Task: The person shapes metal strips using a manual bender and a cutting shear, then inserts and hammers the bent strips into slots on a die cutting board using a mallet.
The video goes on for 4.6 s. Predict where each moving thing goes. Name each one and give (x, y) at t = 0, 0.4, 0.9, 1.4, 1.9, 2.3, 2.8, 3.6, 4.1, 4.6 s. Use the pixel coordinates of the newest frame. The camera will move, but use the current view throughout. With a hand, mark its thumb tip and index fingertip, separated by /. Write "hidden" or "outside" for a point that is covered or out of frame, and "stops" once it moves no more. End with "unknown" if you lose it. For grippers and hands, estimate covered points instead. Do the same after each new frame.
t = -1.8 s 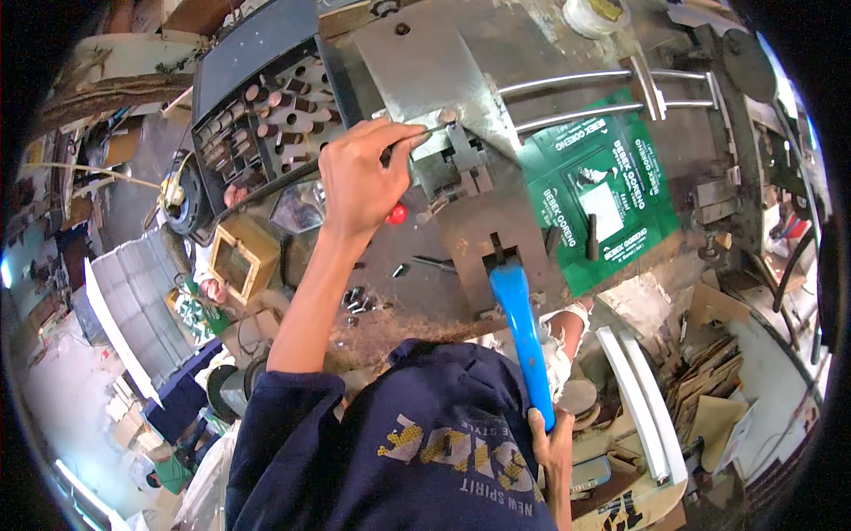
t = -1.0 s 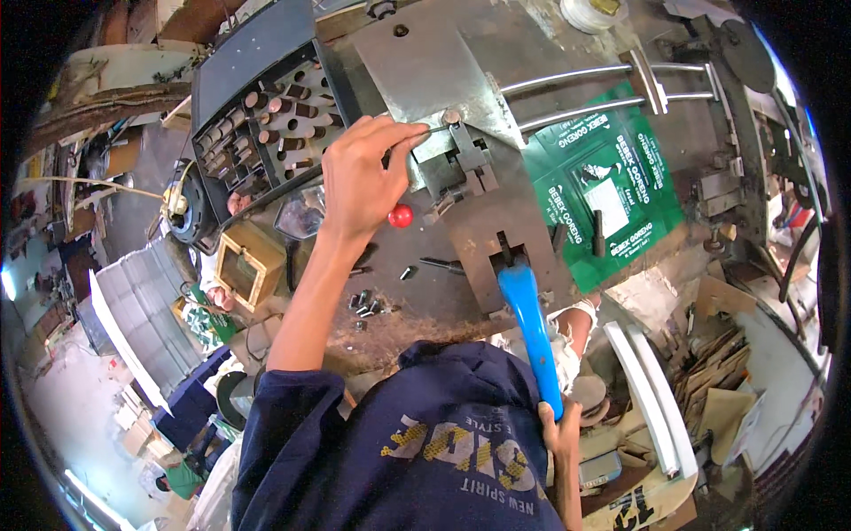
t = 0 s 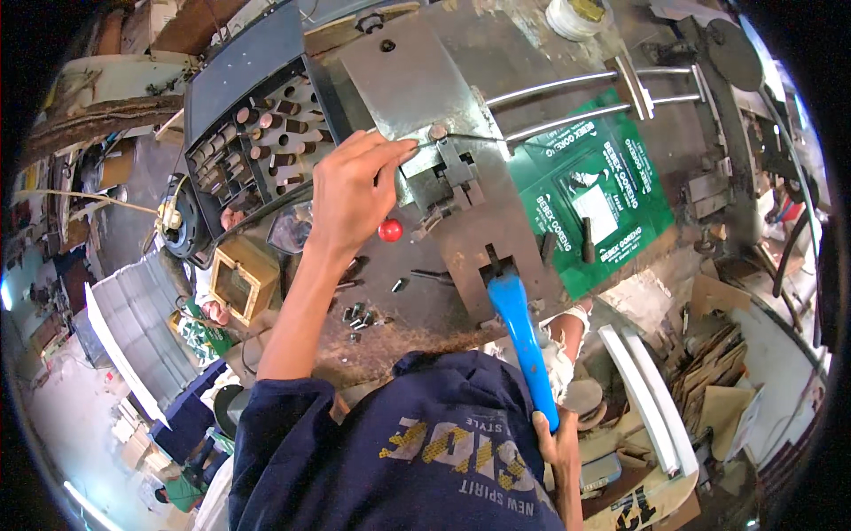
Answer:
thin metal strip: (473, 137) (472, 131) (473, 124) (471, 115) (473, 130) (473, 140) (478, 143) (436, 131) (572, 268) (453, 168)
blue bender lever: (527, 348) (526, 347) (525, 348) (523, 343) (523, 347) (524, 346) (530, 342) (541, 386) stops
left hand: (396, 157)/(408, 143) (395, 153)/(409, 138) (402, 151)/(414, 141) (401, 152)/(414, 138) (391, 146)/(411, 133) (376, 140)/(406, 124) (378, 129)/(411, 117) (367, 52)/(345, 12) (452, 355)/(430, 375) (416, 215)/(426, 191)
right hand: (533, 412)/(544, 405) (531, 415)/(548, 398) (535, 413)/(545, 407) (529, 415)/(542, 403) (529, 416)/(540, 406) (529, 413)/(540, 405) (535, 413)/(548, 398) (570, 400)/(594, 366) (693, 364)/(711, 358) (682, 276)/(696, 253)

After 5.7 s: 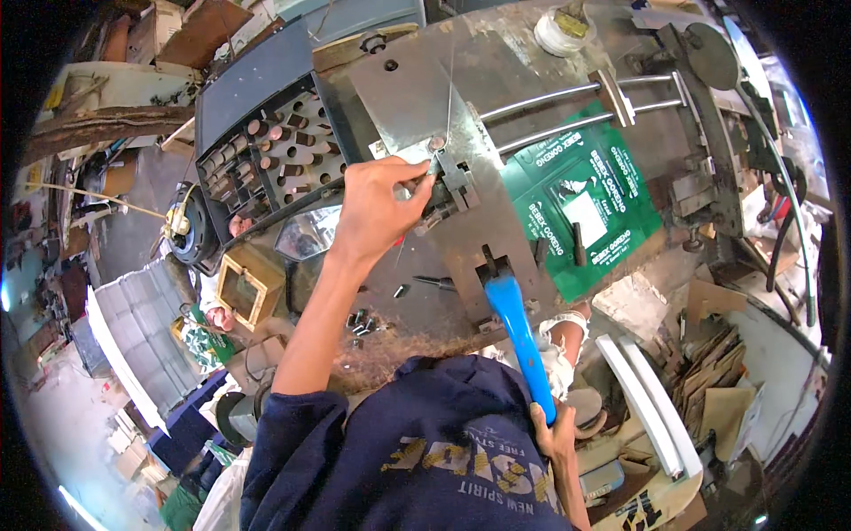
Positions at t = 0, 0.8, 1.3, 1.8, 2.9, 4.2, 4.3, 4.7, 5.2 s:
thin metal strip: (448, 113) (451, 109) (456, 111) (449, 105) (469, 126) stops
left hand: (431, 181)/(426, 165) (429, 180)/(426, 165) (418, 174)/(417, 163) (425, 175)/(422, 163) (399, 160)/(405, 148) (381, 148)/(406, 135) (380, 149)/(407, 135) (386, 135)/(407, 128) (383, 132)/(409, 123)

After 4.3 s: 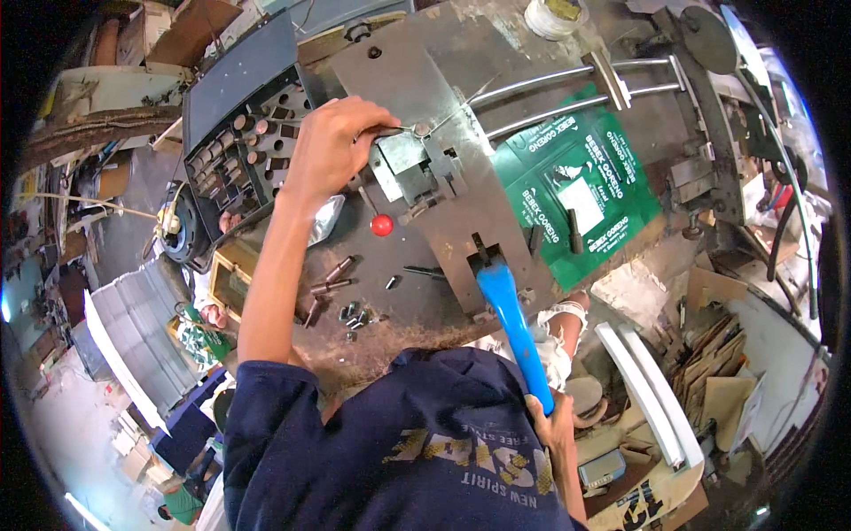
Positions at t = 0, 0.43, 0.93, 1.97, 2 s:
thin metal strip: (453, 114) (459, 113) (460, 114) (764, 307) (768, 341)
blue bender lever: (519, 336) (519, 334) (521, 336) (538, 388) (538, 388)
left hand: (365, 136)/(392, 120) (371, 121)/(392, 113) (368, 118)/(394, 107) (610, 400)/(650, 333) (625, 420)/(665, 354)
right hand: (524, 395)/(536, 396) (525, 399)/(536, 400) (525, 400)/(535, 398) (556, 404)/(568, 397) (576, 411)/(587, 407)

